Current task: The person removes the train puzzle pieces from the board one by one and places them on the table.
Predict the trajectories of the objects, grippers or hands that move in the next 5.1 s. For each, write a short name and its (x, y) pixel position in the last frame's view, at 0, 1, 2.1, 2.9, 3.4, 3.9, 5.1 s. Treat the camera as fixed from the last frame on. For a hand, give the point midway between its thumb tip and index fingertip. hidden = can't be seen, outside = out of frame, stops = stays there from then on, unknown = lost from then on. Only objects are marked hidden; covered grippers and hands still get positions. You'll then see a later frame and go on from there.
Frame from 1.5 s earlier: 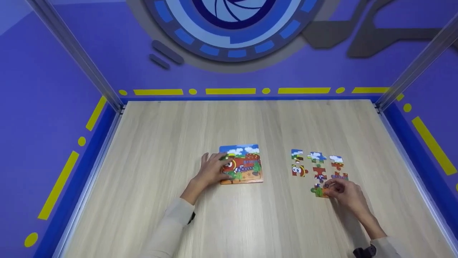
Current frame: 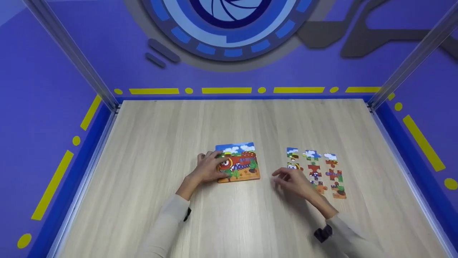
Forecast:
puzzle corner piece with green cactus: (225, 176) (227, 174) (228, 174) (237, 175) (256, 175) (283, 177) (296, 183)
right hand: (277, 181) (233, 174) (232, 174) (243, 173) (264, 175) (289, 178) (302, 184)

